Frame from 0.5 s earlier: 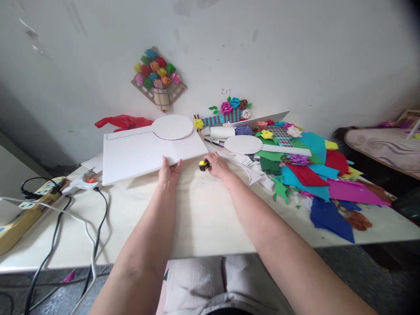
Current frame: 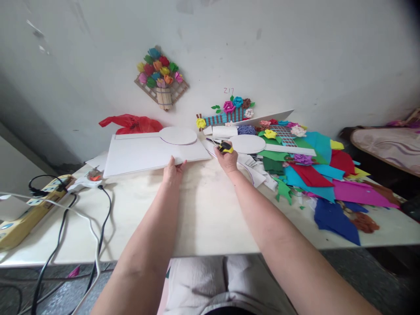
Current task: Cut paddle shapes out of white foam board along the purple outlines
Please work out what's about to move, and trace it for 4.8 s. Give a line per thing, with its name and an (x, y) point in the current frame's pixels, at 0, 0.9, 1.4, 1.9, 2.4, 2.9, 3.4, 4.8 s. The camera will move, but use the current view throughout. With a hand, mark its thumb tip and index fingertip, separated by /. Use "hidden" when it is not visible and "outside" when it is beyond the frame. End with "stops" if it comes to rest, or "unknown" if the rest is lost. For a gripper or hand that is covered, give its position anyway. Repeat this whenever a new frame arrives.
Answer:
white foam board with paddle outline: (156, 150) (164, 163) (163, 162) (163, 166) (160, 168) stops
yellow and black utility knife: (223, 147) (237, 147) (239, 145) (228, 146) (211, 146) (207, 148) (203, 150) (199, 151)
left hand: (172, 157)/(173, 157) (192, 154)/(198, 159) (186, 169)/(192, 160) (191, 171)/(191, 171) (189, 168)/(186, 162) stops
right hand: (215, 147)/(219, 147) (231, 142)/(233, 148) (234, 139)/(233, 144) (216, 141)/(219, 143) (199, 142)/(201, 146) (193, 143)/(197, 145) (191, 148)/(193, 149) (187, 152)/(188, 153)

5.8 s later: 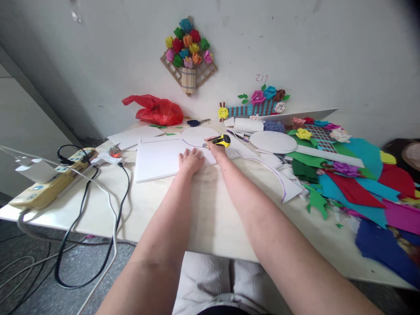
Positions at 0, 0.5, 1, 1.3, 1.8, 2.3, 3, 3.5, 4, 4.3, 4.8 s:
yellow and black utility knife: (220, 141) (219, 143) (219, 144) (220, 145) (222, 148) (226, 152) (231, 157) (238, 151) (218, 138) (214, 140) (212, 142)
left hand: (203, 157)/(201, 152) (203, 156)/(201, 151) (202, 156)/(201, 151) (202, 156)/(200, 152) (200, 155)/(200, 151) (199, 155)/(200, 151) (199, 155)/(200, 151) (196, 156)/(198, 151) (196, 157)/(190, 152) (196, 157)/(190, 151) unknown
right hand: (207, 142)/(207, 140) (206, 143)/(206, 142) (207, 143)/(207, 142) (207, 143)/(208, 142) (209, 146)/(209, 146) (212, 151)/(212, 149) (217, 158)/(216, 156) (221, 150)/(222, 151) (204, 136)/(205, 138) (201, 138)/(202, 138) (198, 140)/(199, 140)

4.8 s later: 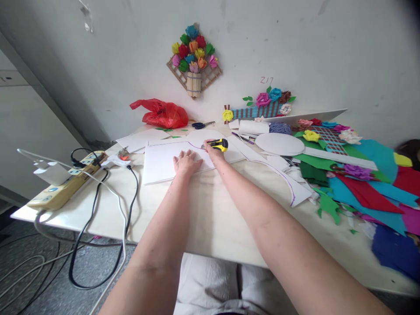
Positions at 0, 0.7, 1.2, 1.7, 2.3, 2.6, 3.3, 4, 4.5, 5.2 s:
white foam board with paddle outline: (184, 153) (184, 153) (184, 153) (184, 153) (184, 153) (184, 153) (184, 153) (184, 153) (185, 149) (186, 143)
yellow and black utility knife: (218, 144) (215, 145) (215, 145) (218, 146) (224, 153) (229, 156) (243, 152) (243, 152) (240, 157) (226, 161)
right hand: (205, 142)/(205, 143) (203, 145)/(205, 143) (204, 145)/(203, 144) (206, 147)/(206, 145) (211, 154)/(210, 152) (215, 158)/(213, 156) (229, 161)/(226, 159) (230, 160)/(228, 159) (226, 154)/(224, 160) (224, 153)/(218, 165)

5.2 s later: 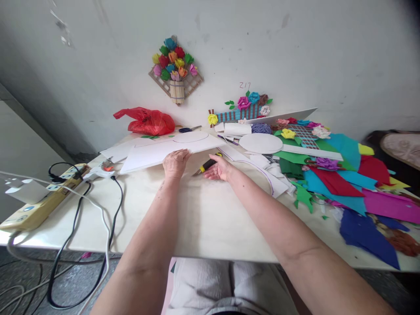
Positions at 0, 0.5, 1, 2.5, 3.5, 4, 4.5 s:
white foam board with paddle outline: (169, 150) (169, 152) (171, 143) (177, 139) (188, 138) stops
white foam board offcut with curved notch: hidden hidden (213, 139) (217, 141) (233, 150) stops
left hand: (190, 154)/(190, 153) (192, 155)/(193, 155) (173, 144)/(151, 138) (166, 153)/(163, 148) (177, 153)/(173, 146) stops
right hand: (209, 157)/(204, 168) (202, 149)/(199, 154) (201, 151)/(201, 151) (213, 153)/(212, 155) (222, 144)/(219, 144) stops

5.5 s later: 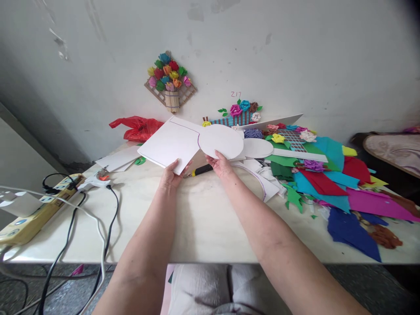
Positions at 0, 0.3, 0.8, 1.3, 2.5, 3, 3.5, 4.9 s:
white foam board with paddle outline: (182, 144) (182, 144) (172, 144) (165, 144) (163, 147) (166, 154) (172, 153) (172, 157)
yellow and black utility knife: (201, 170) (201, 170) (201, 170) (201, 170) (202, 178) (201, 178) (197, 173) (207, 182)
white foam board offcut with curved notch: hidden hidden (227, 152) (226, 152) (236, 161) stops
left hand: (180, 160)/(178, 155) (179, 161)/(176, 154) (174, 160)/(170, 154) (170, 160)/(167, 156) (169, 157)/(165, 154) (159, 158)/(156, 166) (180, 169)/(177, 164) (200, 171)/(195, 159)
right hand: (214, 150)/(213, 150) (214, 150)/(212, 150) (205, 156)/(205, 156) (215, 161)/(210, 156) (205, 172)/(197, 171) (207, 172)/(197, 170) (207, 169)/(199, 167) (208, 165)/(201, 159)

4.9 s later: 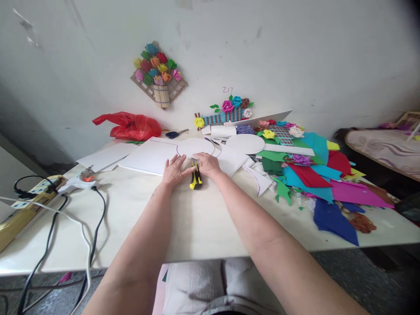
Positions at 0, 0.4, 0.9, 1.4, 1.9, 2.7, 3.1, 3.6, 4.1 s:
yellow and black utility knife: (196, 178) (196, 178) (196, 178) (196, 178) (196, 178) (196, 178) (196, 178) (206, 174) (194, 169)
white foam board offcut with curved notch: (231, 157) (227, 162) (231, 153) (247, 148) (254, 154) (256, 155) (259, 155) stops
thin curved white foam scrap: (260, 179) (260, 179) (260, 179) (260, 179) (268, 180) (268, 181) (272, 186) stops
left hand: (192, 168)/(187, 156) (206, 174)/(203, 160) (209, 176)/(206, 159) (212, 173)/(209, 162) (216, 179)/(214, 170) (205, 161)/(202, 154) (183, 165)/(177, 162) (177, 168)/(176, 166) (181, 151)/(185, 161)
right hand: (200, 162)/(193, 156) (228, 159)/(232, 159) (233, 157)/(234, 156) (261, 149)/(260, 147) (222, 155)/(226, 151) (226, 163)/(231, 159) (203, 165)/(208, 163) (199, 173)/(202, 173) (188, 168)/(190, 166)

